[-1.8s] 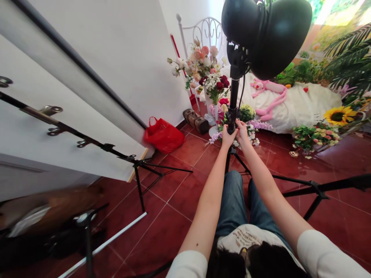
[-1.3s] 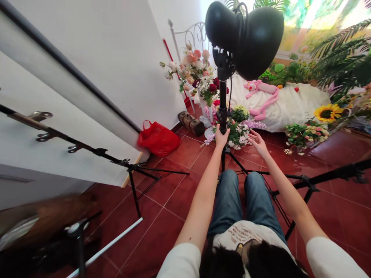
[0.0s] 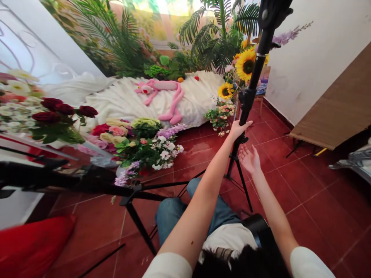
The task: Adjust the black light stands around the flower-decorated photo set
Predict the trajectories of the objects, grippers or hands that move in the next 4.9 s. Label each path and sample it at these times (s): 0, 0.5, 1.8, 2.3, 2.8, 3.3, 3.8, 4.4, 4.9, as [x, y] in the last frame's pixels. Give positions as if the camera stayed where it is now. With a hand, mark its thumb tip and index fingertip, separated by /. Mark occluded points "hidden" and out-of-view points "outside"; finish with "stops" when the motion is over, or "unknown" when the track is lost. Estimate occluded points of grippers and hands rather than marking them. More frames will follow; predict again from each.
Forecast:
black light stand with ZHEYU LED light: [247, 102] [248, 100] [251, 100] [244, 109] stops
right hand: [251, 144]/[245, 146] [247, 135]/[248, 146] [237, 112]/[244, 94] [236, 127]/[242, 108] [241, 140]/[247, 127] [242, 141]/[248, 135] [244, 135]/[241, 147] [246, 134]/[247, 148] [246, 137]/[250, 142]

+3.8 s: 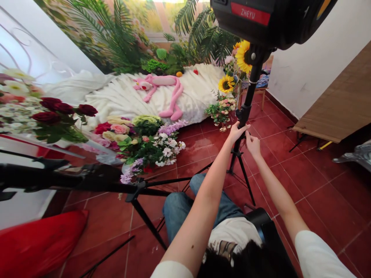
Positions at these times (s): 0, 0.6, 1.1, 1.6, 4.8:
black light stand with dome lamp: [78, 180] [78, 180] [78, 180] [78, 180] outside
black light stand with ZHEYU LED light: [248, 103] [248, 103] [248, 104] [248, 104] [218, 157]
left hand: [252, 125]/[246, 127] [251, 126]/[245, 126] [251, 125]/[246, 126] [251, 126]/[246, 126] [82, 170]/[69, 176]
right hand: [246, 130]/[244, 143] [249, 129]/[250, 144] [249, 133]/[252, 137] [241, 136]/[249, 138] unknown

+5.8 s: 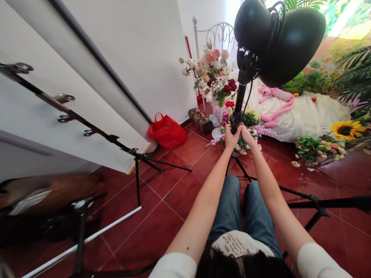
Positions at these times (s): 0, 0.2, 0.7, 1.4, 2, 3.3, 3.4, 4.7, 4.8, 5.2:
black light stand with dome lamp: [239, 104] [239, 104] [239, 104] [239, 104] [239, 102] [241, 96] stops

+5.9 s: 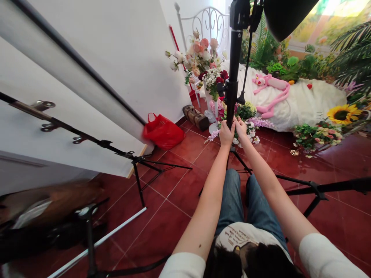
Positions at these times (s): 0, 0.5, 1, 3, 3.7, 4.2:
black light stand with dome lamp: [232, 91] [232, 92] [248, 130] stops
black light stand with ZHEYU LED light: [342, 186] [342, 186] [342, 186] outside outside outside
left hand: [235, 122]/[230, 123] [234, 126]/[228, 122] [264, 155]/[257, 148] outside outside outside
right hand: [233, 115]/[238, 125] [253, 159]/[252, 162] [329, 201]/[324, 204] outside outside outside

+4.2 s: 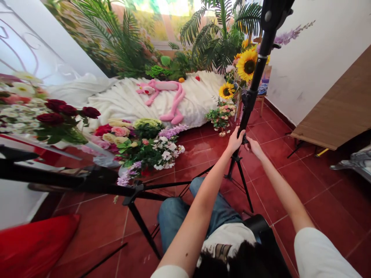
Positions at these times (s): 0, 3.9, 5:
black light stand with ZHEYU LED light: [250, 100] [250, 107] [250, 109]

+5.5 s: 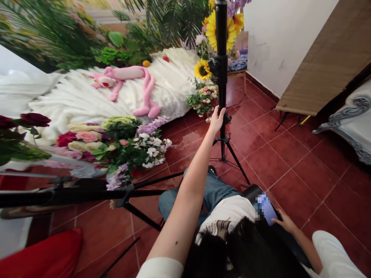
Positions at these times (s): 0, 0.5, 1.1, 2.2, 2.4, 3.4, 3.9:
black light stand with dome lamp: [64, 195] [64, 195] [64, 195] outside outside outside outside
black light stand with ZHEYU LED light: [222, 80] [222, 79] [221, 94] stops
left hand: [225, 108]/[225, 108] [224, 107]/[225, 108] [216, 125]/[215, 122] outside/[16, 182] [7, 182]/[30, 183] [5, 184]/[25, 188] [2, 184]/[23, 188]

